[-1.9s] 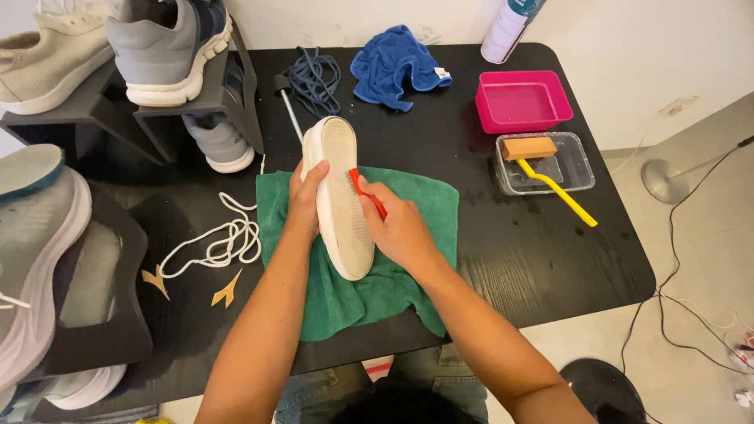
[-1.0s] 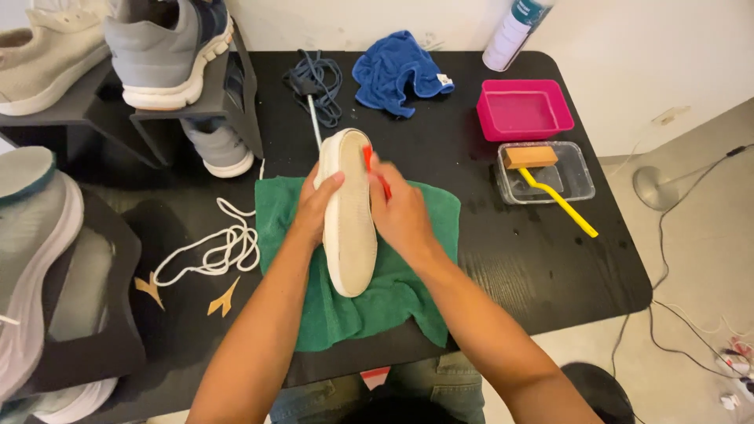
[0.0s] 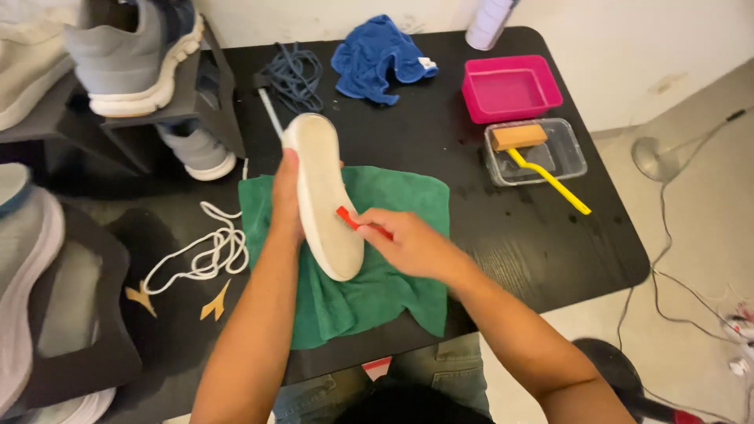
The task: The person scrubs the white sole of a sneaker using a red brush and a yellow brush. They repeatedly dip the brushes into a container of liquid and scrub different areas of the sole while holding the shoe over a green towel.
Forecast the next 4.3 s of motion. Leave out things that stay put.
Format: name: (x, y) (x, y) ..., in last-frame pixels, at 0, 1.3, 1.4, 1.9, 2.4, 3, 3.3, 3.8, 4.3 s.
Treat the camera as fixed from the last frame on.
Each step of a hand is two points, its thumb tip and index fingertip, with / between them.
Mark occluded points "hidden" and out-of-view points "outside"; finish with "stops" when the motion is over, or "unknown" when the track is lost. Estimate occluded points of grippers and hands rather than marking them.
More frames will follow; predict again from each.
white sneaker with shoe tree: (323, 197) (333, 199) (333, 199) (332, 198) (334, 198) (345, 202) (336, 206) (330, 213) (331, 214)
red brush: (365, 226) (520, 186) stops
yellow brush: (550, 180) (545, 167) (545, 168) (572, 167) (570, 157) (604, 151) (500, 164) (365, 157) (349, 154)
left hand: (290, 150)/(314, 149) (306, 151)/(341, 155) (306, 149)/(342, 156) (305, 150)/(340, 156) (311, 150)/(334, 151) (320, 154)/(346, 157) (304, 160)/(337, 161) (314, 165)/(330, 158) (310, 150)/(334, 154)
right hand: (365, 228)/(353, 228) (549, 167)/(558, 156) (547, 176)/(561, 166) (578, 185)/(566, 176) (575, 180)/(570, 157) (587, 174)/(596, 156) (498, 183)/(492, 165) (368, 162)/(354, 148) (344, 157)/(345, 157)

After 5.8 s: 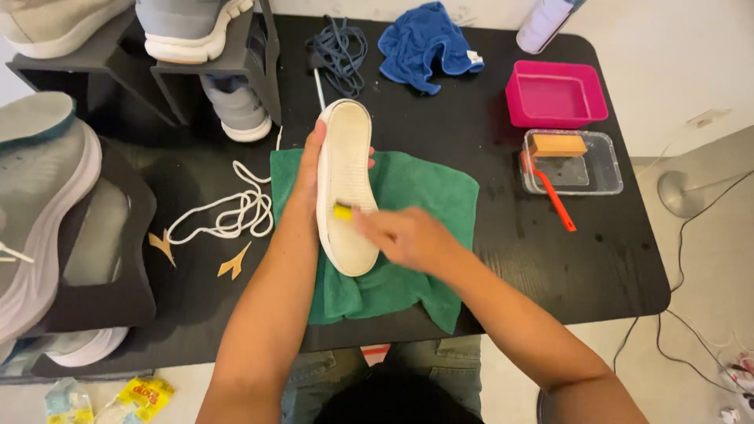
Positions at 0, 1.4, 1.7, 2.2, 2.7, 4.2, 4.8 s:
yellow brush: (359, 219) (386, 269) (382, 276) (359, 201) (358, 186) (607, 180) (598, 169)
left hand: (320, 122)/(361, 135) (329, 124)/(366, 139) (327, 122)/(364, 137) (326, 131)/(372, 146) (320, 123)/(367, 140) (331, 115)/(374, 135) (319, 124)/(365, 142)
right hand: (363, 230)/(362, 229) (391, 274)/(391, 277) (383, 280)/(384, 286) (361, 202)/(373, 209) (356, 194)/(374, 205) (607, 187)/(603, 175) (574, 174)/(579, 162)

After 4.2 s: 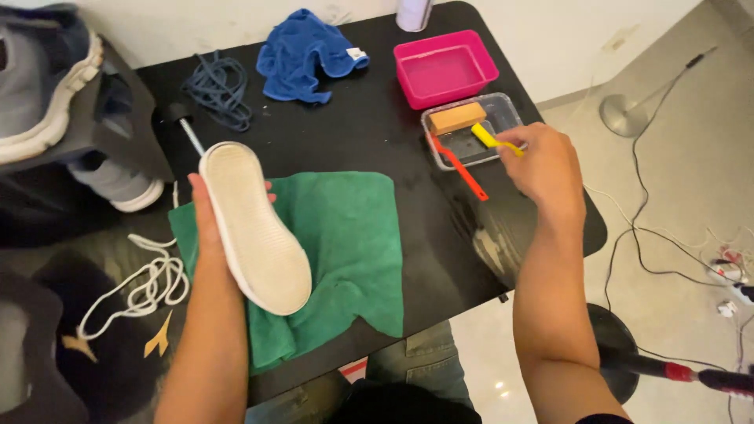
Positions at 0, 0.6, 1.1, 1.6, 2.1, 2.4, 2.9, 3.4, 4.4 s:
white sneaker with shoe tree: (252, 228) (253, 229) (255, 229) (260, 227) (260, 230) (261, 230) (261, 231) (265, 231) (268, 228)
red brush: (459, 167) (459, 167) (460, 159) (462, 171) (467, 168) (478, 158) (464, 78) (446, 77) (475, 93)
yellow brush: (503, 144) (494, 136) (484, 141) stops
right hand: (504, 151)/(497, 141) (473, 146)/(477, 132) (464, 169)/(460, 151) (460, 181)/(458, 159) (463, 181)/(469, 155) (468, 171)/(479, 144) (466, 90)/(463, 73) (453, 78)/(441, 74) (465, 82)/(467, 73)

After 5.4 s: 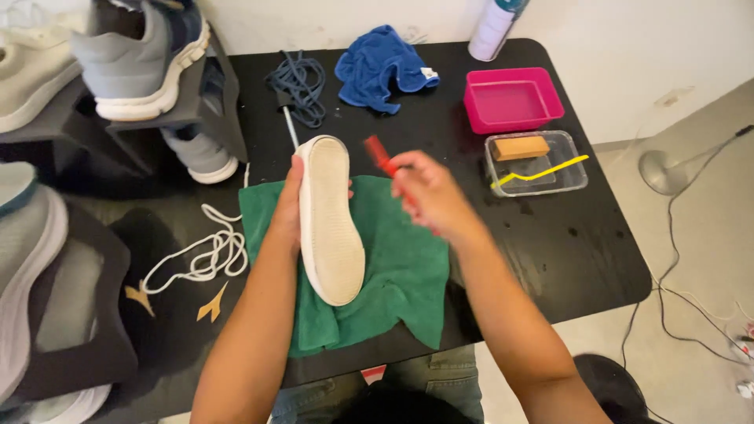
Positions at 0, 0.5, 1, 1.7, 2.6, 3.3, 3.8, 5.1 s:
white sneaker with shoe tree: (330, 220) (323, 217) (323, 217) (324, 216) (315, 218) (315, 222) (319, 211) (337, 205)
red brush: (392, 172) (340, 210) (338, 201) (343, 210) (339, 227) (350, 217) (342, 215) (378, 205)
left hand: (297, 156)/(340, 168) (295, 161)/(337, 168) (292, 163)/(333, 162) (294, 165)/(332, 171) (273, 165)/(320, 167) (260, 165)/(324, 153) (273, 161)/(311, 152) (295, 185)/(302, 145)
right hand: (400, 175)/(392, 166) (342, 221)/(336, 214) (329, 207)/(333, 207) (338, 217)/(343, 218) (333, 235)/(335, 236) (351, 223)/(352, 210) (354, 226)/(339, 209) (391, 205)/(409, 232)

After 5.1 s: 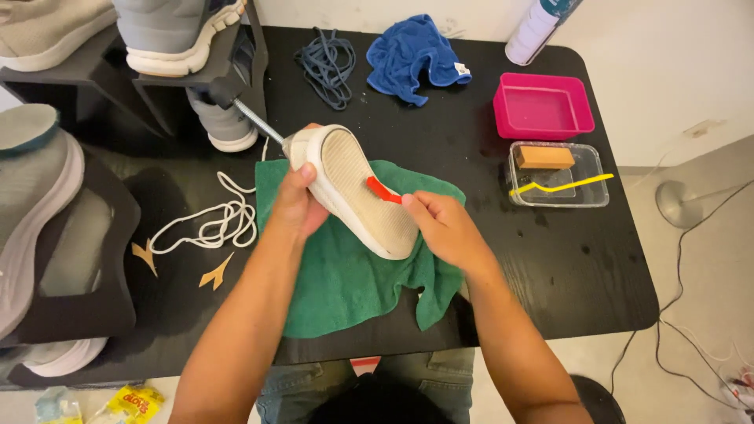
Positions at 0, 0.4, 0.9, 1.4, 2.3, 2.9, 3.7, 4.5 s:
red brush: (395, 197) (383, 196) (371, 174) (363, 185) (387, 197) (374, 197) (356, 201) (327, 188)
left hand: (313, 165)/(325, 126) (252, 150)/(293, 156) (298, 144)/(317, 149) (295, 146)/(313, 152) (292, 141)/(308, 151) (291, 141)/(310, 149) (295, 145)/(311, 153) (303, 146)/(318, 158)
right hand: (408, 198)/(423, 228) (389, 194)/(414, 222) (364, 172)/(400, 194) (356, 184)/(386, 206) (380, 195)/(406, 221) (366, 193)/(393, 226) (343, 197)/(374, 227) (317, 187)/(351, 213)

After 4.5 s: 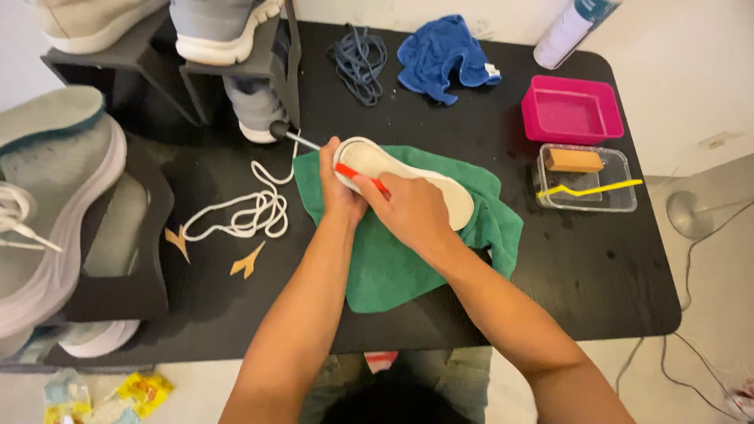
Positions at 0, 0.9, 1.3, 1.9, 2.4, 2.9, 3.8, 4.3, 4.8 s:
red brush: (366, 181) (375, 169) (378, 167) (383, 156) (406, 164) (395, 191) (407, 180) stops
right hand: (357, 181)/(388, 207) (364, 171)/(398, 203) (370, 175)/(402, 207) (386, 164)/(404, 182) (416, 177)/(408, 166) (409, 203)/(410, 204) (414, 194)/(432, 218) (412, 191)/(428, 214) (414, 190)/(430, 212)

